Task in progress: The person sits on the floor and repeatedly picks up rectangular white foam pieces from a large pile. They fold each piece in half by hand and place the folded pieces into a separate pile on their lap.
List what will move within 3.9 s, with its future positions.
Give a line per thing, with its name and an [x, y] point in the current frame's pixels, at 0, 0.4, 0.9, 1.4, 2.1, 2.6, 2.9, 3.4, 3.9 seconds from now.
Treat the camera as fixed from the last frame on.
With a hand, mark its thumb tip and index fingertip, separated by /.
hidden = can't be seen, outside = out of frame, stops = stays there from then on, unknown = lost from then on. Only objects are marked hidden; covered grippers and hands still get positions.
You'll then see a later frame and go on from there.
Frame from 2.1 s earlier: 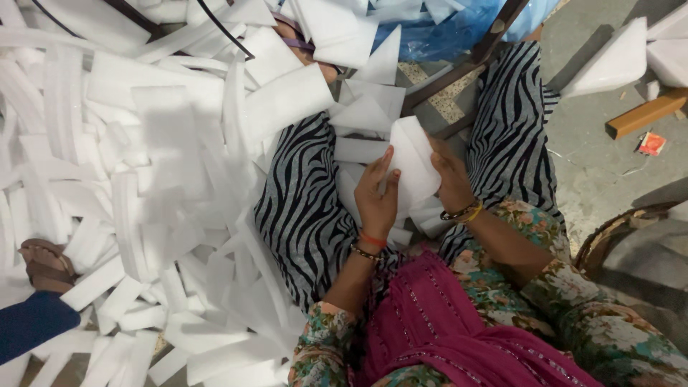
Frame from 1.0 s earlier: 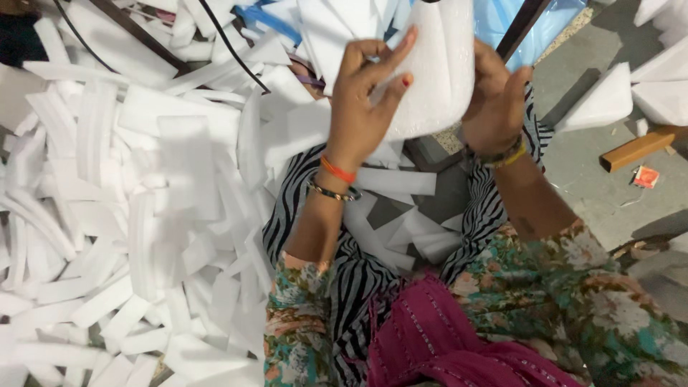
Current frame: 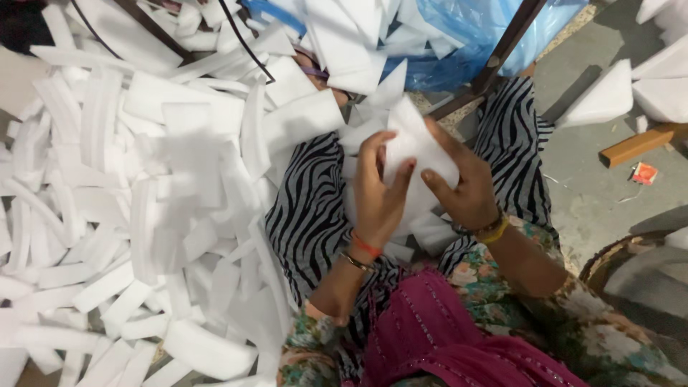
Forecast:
white foam corner cap: [414, 156] [398, 214] [387, 208] [388, 209] [389, 205] [400, 196] [395, 195] hidden hidden
left hand: [412, 160]/[394, 135] [381, 181]/[382, 179] [370, 188]/[377, 192] [372, 185]/[376, 184] [367, 180]/[370, 184] [400, 194]/[393, 183] [385, 186]/[387, 181] [369, 178]/[378, 177] [398, 198]/[395, 196]
right hand: [421, 173]/[432, 126] [405, 208]/[396, 181] [396, 215]/[381, 191] [393, 215]/[379, 188] [391, 206]/[389, 175] [406, 186]/[400, 166] [407, 188]/[402, 168] [597, 120]/[598, 99] [391, 167]/[388, 147]

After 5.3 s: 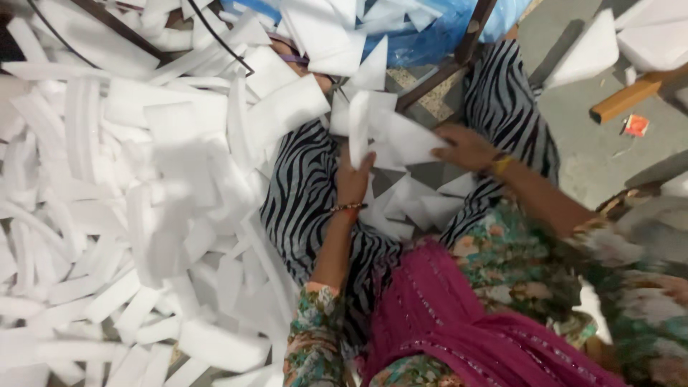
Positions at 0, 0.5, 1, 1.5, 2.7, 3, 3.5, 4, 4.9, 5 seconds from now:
white rectangular foam strip: [359, 129] [379, 199] [380, 211] [366, 189] [345, 159] [325, 180] [298, 213] outside hidden hidden
white foam triangle: [409, 140] [407, 217] [464, 137] [397, 131] [415, 88] [461, 80] outside outside [635, 226] [619, 224]
left hand: [372, 160]/[363, 151] [376, 171]/[383, 182] [383, 193]/[378, 200] [355, 164]/[365, 156] [349, 147]/[353, 136] [328, 150]/[332, 140] [270, 155]/[283, 140] [369, 241]/[378, 217] [425, 332]/[414, 284] [433, 303]/[421, 268]
right hand: [431, 155]/[431, 140] [419, 217]/[417, 208] [457, 151]/[467, 146] [404, 152]/[400, 148] [415, 114]/[430, 100] [467, 112]/[475, 98] [644, 223]/[654, 196] [645, 256]/[643, 225] [622, 246]/[607, 200] [619, 243]/[616, 185]

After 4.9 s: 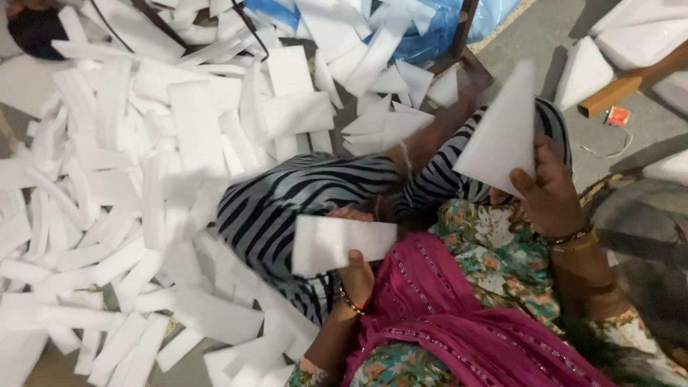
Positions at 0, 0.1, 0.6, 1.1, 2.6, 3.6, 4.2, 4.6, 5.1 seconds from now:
white rectangular foam strip: [342, 242] [350, 226] [433, 144] [393, 171] [335, 173] [332, 167] [360, 171] stops
white foam triangle: [505, 138] [492, 134] [543, 115] [461, 113] [337, 138] [339, 130] [386, 150] [377, 149] [385, 156]
left hand: [357, 244]/[358, 215] [369, 226]/[367, 207] [428, 150]/[424, 132] [393, 178]/[383, 163] [313, 148]/[310, 135] [329, 138]/[310, 118] [351, 152]/[348, 116] [355, 147]/[344, 117] [360, 148]/[353, 119]
right hand: [515, 173]/[511, 143] [510, 168]/[514, 127] [549, 158]/[541, 118] [463, 143]/[479, 103] [352, 152]/[344, 119] [353, 149]/[350, 114] [394, 181]/[402, 137] [388, 183]/[392, 137] [391, 186]/[400, 149]

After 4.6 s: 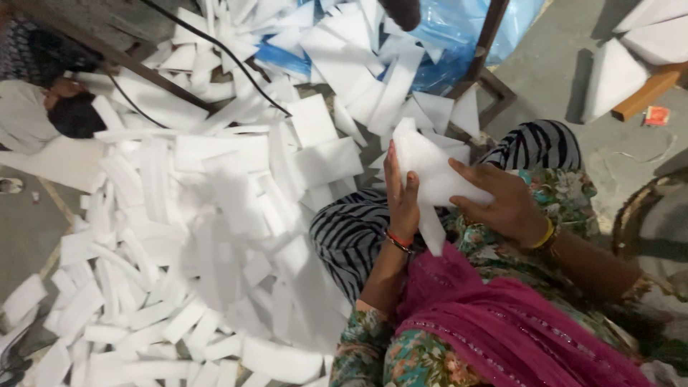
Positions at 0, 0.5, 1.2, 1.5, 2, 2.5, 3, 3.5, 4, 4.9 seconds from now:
white rectangular foam strip: [419, 193] [419, 195] [421, 180] [426, 153] [421, 75] [409, 107] [393, 168] [384, 195] [366, 188] [354, 190]
white foam triangle: [439, 172] [445, 177] [445, 158] [456, 125] [445, 11] [434, 50] [399, 125] [369, 154] [334, 151] [314, 165]
white foam triangle: hidden hidden hidden hidden hidden hidden hidden hidden [422, 110] [426, 214]
left hand: [413, 172]/[395, 142] [418, 172]/[405, 144] [417, 158]/[407, 126] [391, 126]/[405, 90] [361, 5]/outside [382, 70]/[376, 27] [379, 134]/[355, 114] [353, 169]/[365, 161] [330, 175]/[347, 166] [320, 182]/[336, 168]
right hand: [454, 204]/[453, 159] [455, 206]/[461, 168] [461, 185]/[464, 145] [469, 144]/[468, 103] [460, 7]/outside [458, 63]/[451, 15] [422, 132]/[408, 103] [430, 159]/[418, 137] [422, 98]/[418, 88] [443, 220]/[439, 196]

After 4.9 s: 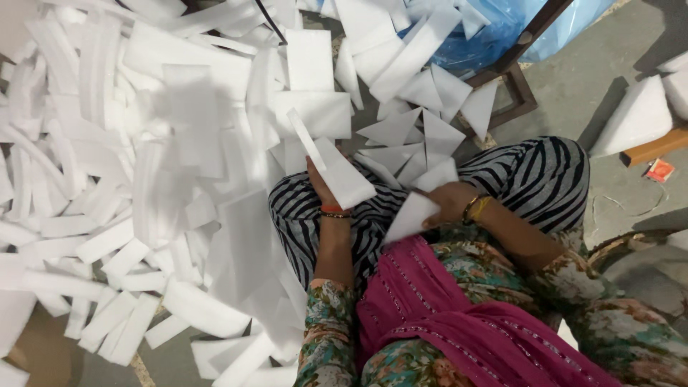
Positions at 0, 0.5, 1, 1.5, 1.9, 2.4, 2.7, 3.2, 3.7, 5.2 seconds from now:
white rectangular foam strip: [342, 174] [379, 175] [413, 166] [390, 167] [385, 176] [382, 175] [378, 177] [380, 178] [381, 179] [463, 71]
white foam triangle: [304, 138] [347, 133] [397, 113] [411, 176] [411, 194] [405, 196] [401, 200] [401, 199] [403, 199] [509, 94]
white foam triangle: [411, 216] [434, 178] [451, 161] [435, 131] [410, 142] [407, 146] [404, 152] [404, 152] [403, 155] outside
left hand: [307, 157]/[328, 146] [331, 152]/[336, 145] [407, 172]/[399, 148] [370, 153]/[379, 144] [394, 158]/[377, 129] [382, 155]/[370, 127] [376, 157]/[368, 129] [374, 157]/[365, 130] [374, 158]/[365, 132] outside
right hand: [427, 227]/[427, 200] [444, 181]/[403, 172] [467, 160]/[444, 170] [437, 154]/[449, 127] [420, 166]/[422, 132] [421, 164]/[420, 130] [415, 174]/[414, 137] [414, 176]/[413, 139] [416, 175]/[413, 140] outside

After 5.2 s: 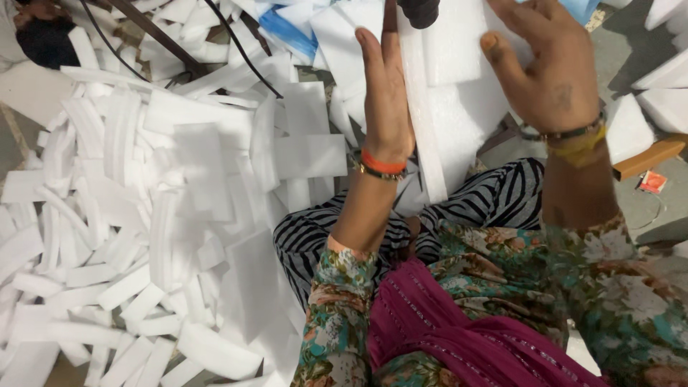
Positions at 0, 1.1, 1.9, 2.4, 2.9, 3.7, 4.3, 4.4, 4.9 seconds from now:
white rectangular foam strip: [421, 108] [395, 145] [356, 140] [424, 154] [408, 162] [403, 175] stops
white foam triangle: [462, 124] [416, 153] [338, 136] [395, 148] [392, 159] [390, 158] hidden hidden hidden
white foam triangle: [460, 45] [383, 177] [365, 176] [395, 193] [388, 196] [392, 199] [394, 199] [393, 198] [394, 188]
left hand: [362, 49]/[391, 1] [373, 192]/[365, 180] [350, 187]/[348, 181] [378, 187]/[362, 173] [374, 193]/[364, 181] [377, 195]/[371, 182] [378, 194]/[376, 181] [379, 194]/[376, 180] [381, 189]/[375, 170]
right hand: [487, 43]/outside [426, 159]/[427, 153] [406, 184]/[409, 183] [423, 165]/[438, 135] [416, 182]/[414, 152] [415, 194]/[404, 168] [415, 195]/[404, 169] [414, 195]/[403, 169] [416, 193]/[403, 163]

